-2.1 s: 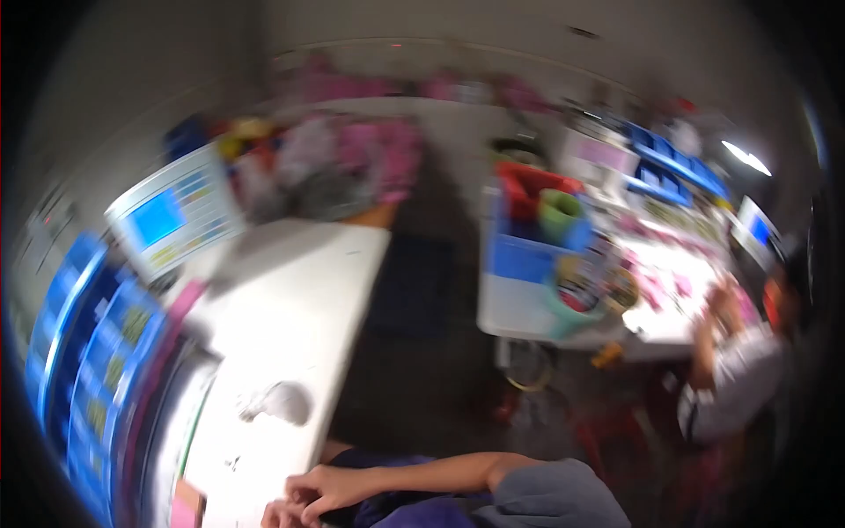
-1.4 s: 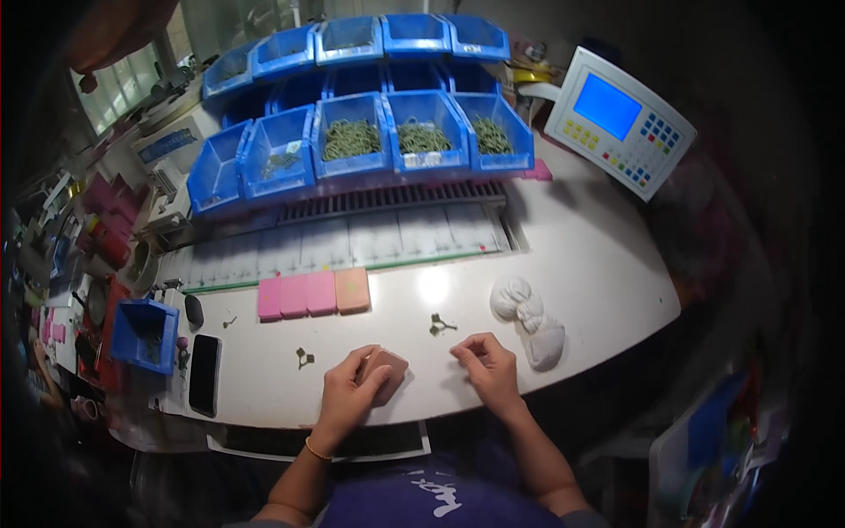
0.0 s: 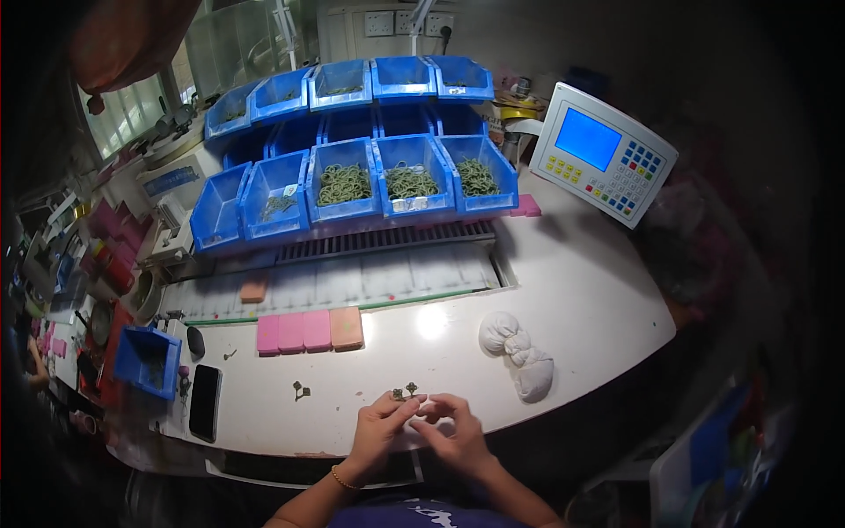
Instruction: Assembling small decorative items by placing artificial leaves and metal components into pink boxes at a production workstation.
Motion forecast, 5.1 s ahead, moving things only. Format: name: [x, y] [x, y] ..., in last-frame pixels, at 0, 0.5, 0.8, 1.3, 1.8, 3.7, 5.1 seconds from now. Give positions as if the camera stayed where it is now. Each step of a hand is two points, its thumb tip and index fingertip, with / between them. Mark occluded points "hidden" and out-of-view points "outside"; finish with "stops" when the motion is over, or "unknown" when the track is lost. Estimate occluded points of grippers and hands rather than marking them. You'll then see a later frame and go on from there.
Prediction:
tan rubber mold block: [346, 327] [346, 327] [346, 327] [346, 327] [346, 327] [385, 333] [417, 402]
green two-leaf sprig: [407, 395] [438, 409] [443, 389] [439, 397] [427, 412] hidden [339, 393]
left hand: [414, 404]/[422, 400] [422, 418]/[430, 428] [424, 408]/[434, 411] [426, 412]/[432, 414] [423, 417]/[427, 422] [399, 342]/[372, 315] [402, 416]/[392, 383]
right hand: [419, 423]/[434, 400] [435, 419]/[426, 415] [441, 402]/[432, 398] [438, 406]/[433, 406] [431, 419]/[431, 411] [644, 511]/outside [460, 398]/[461, 368]

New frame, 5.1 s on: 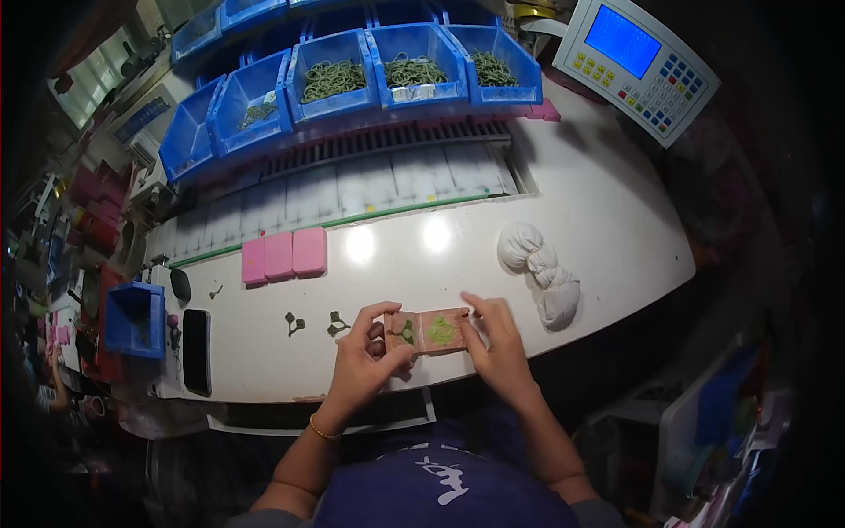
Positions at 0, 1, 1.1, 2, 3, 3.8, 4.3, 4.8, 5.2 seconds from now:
tan rubber mold block: [428, 331] [436, 328] [436, 327] [442, 348] [405, 398] [441, 377] [442, 363] [448, 368] [452, 371]
knotted white cloth pouch: [541, 272] [541, 272] [541, 272] [541, 272] [434, 334] [538, 280] stops
green two-leaf sprig: [405, 333] [444, 330] [444, 326] [390, 290] stops
left hand: [410, 348]/[397, 308] [439, 343]/[437, 311] [439, 344]/[435, 310] [455, 364]/[444, 321] [379, 304]/[432, 318] [410, 353]/[450, 353] [439, 373]/[438, 344] [427, 370]/[445, 346] [433, 372]/[446, 349]
right hand: [475, 324]/[477, 288] [458, 331]/[457, 326] [453, 333]/[453, 330] [457, 324]/[453, 308] [458, 362]/[425, 340] [451, 376]/[446, 340] [479, 371]/[482, 356] [458, 370]/[456, 345] [473, 362]/[459, 353]

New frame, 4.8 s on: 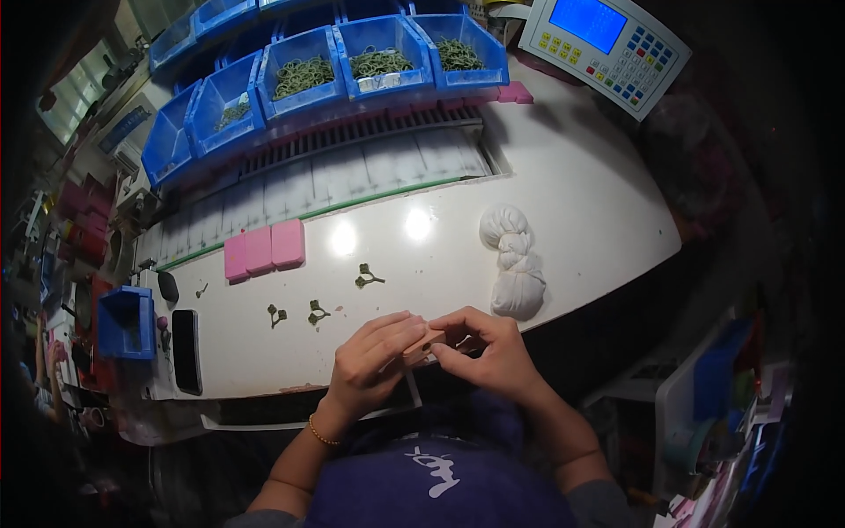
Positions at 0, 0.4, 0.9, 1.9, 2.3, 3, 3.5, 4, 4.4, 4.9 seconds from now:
tan rubber mold block: [421, 343] [433, 343] [489, 343] [416, 299] [361, 249] [212, 184] stops
pink rubber mold block: [288, 243] [288, 243] [288, 243] [288, 243] [288, 243] [286, 239] [412, 298] [420, 336] [415, 322] [421, 318]
left hand: [408, 352]/[422, 325] [415, 354]/[425, 329] [413, 352]/[423, 327] [424, 334]/[426, 298] [403, 287]/[390, 263] [335, 258]/[298, 221] [411, 322]/[401, 267] [428, 354]/[420, 313] [428, 346]/[407, 304] [412, 337]/[404, 299]
right hand: [437, 349]/[434, 325] [453, 342]/[438, 334] [453, 342]/[439, 329] [466, 306]/[462, 298] [462, 308]/[458, 302] [459, 307]/[454, 300] [439, 307]/[419, 284] [423, 332]/[416, 304] [443, 314]/[428, 297] [444, 325]/[442, 297]

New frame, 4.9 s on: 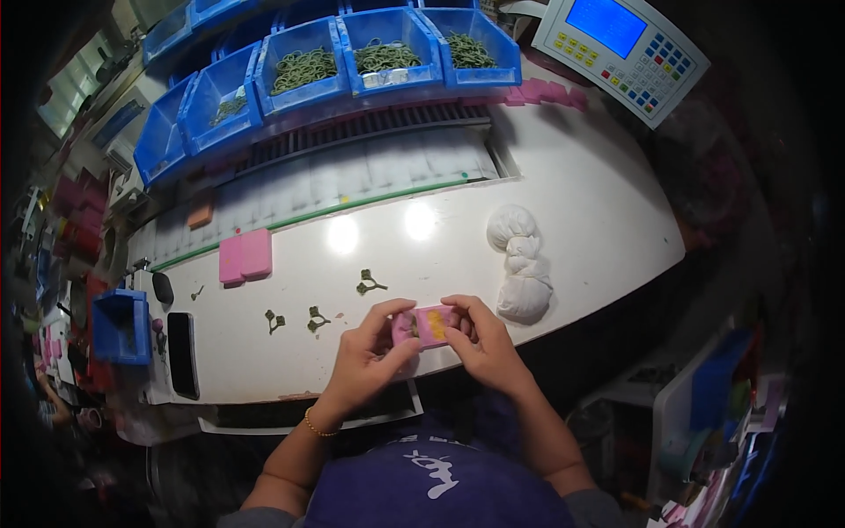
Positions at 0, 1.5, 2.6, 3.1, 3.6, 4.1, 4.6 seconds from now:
pink rubber mold block: [425, 326] [370, 338] [380, 347] [382, 368] [395, 398] [247, 164] [169, 228]
knotted white cloth pouch: [522, 263] [522, 263] [412, 372] [532, 272] stops
green two-leaf sprig: [411, 326] [426, 268] stops
left hand: [415, 345]/[408, 306] [326, 296]/[368, 281] [365, 314]/[393, 295] [418, 368]/[426, 351] [426, 390]/[440, 391] [300, 164]/[276, 171] [285, 242]/[247, 224]
right hand: [447, 332]/[446, 303] [434, 336]/[441, 298] [454, 404]/[418, 391] [440, 353]/[440, 317] [425, 383]/[413, 362] [424, 330]/[421, 314] [432, 332]/[426, 320]

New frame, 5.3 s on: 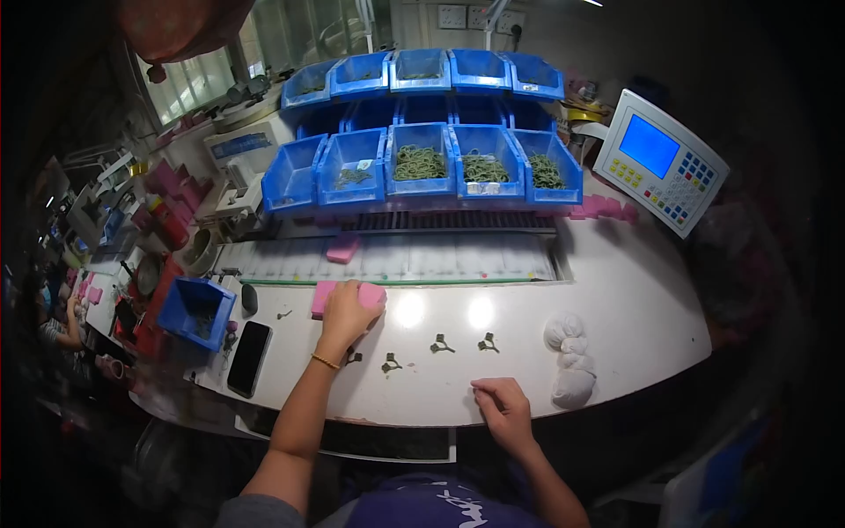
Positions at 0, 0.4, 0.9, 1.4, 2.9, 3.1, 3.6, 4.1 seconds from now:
pink rubber mold block: [368, 298] [462, 376] [469, 388] [472, 388] [462, 396] [443, 387] [451, 392] [461, 366]
knotted white cloth pouch: [569, 359] [569, 359] [569, 359] [569, 359] [569, 359] [569, 359] [507, 361] [466, 410]
green two-leaf sprig: hidden hidden hidden [454, 387] [492, 360] stops
left hand: [374, 309]/[359, 288] [466, 402]/[468, 360] [471, 407]/[473, 367] [444, 399]/[443, 367] [464, 389]/[464, 367] [404, 345]/[453, 351] [437, 354]/[467, 371] [447, 364]/[461, 366]
right hand: [482, 394]/[478, 388] [478, 381]/[464, 364] [481, 389]/[469, 377] [498, 394]/[504, 363] [483, 414]/[497, 387] [454, 425]/[465, 400] [522, 393]/[506, 368] [482, 450]/[457, 431]

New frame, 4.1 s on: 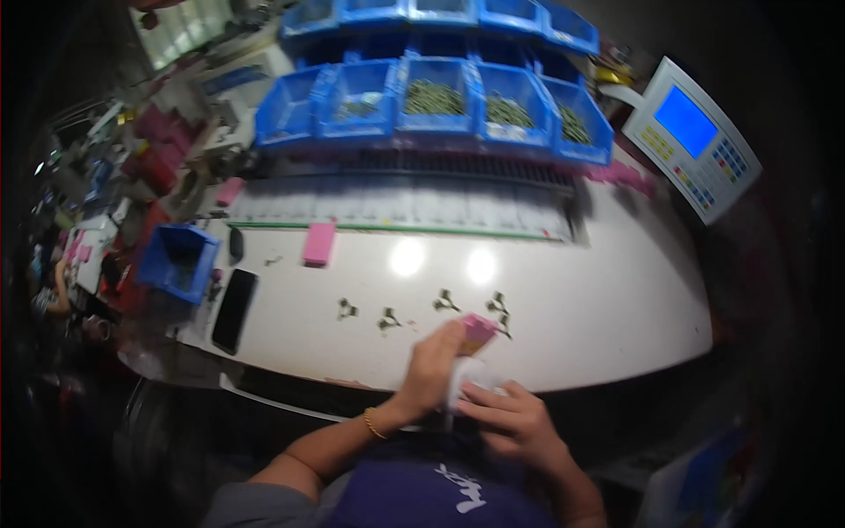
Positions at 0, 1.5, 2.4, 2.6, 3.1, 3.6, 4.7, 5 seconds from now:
pink rubber mold block: [474, 334] [466, 341] [400, 191] stops
pink rubber mold block: [318, 243] [318, 243] [377, 267] [468, 362] [487, 364] [381, 253] stops
knotted white cloth pouch: [473, 381] [582, 339] stops
green two-leaf sprig: [503, 323] [503, 323] [503, 323] [503, 323] [503, 323] [503, 326] [486, 363] [489, 364]
left hand: [457, 328]/[470, 331] [463, 363]/[472, 342] [380, 284]/[368, 260] [463, 385]/[463, 348] [486, 382]/[488, 340] [392, 271]/[381, 254] [470, 376]/[480, 381] [471, 381]/[478, 385]
right hand: [486, 427]/[463, 405] [481, 381]/[489, 355] [467, 372]/[467, 350] [475, 368]/[461, 340] [508, 360]/[475, 344] [513, 344]/[521, 340] [492, 363]/[493, 347] [493, 367]/[495, 349]

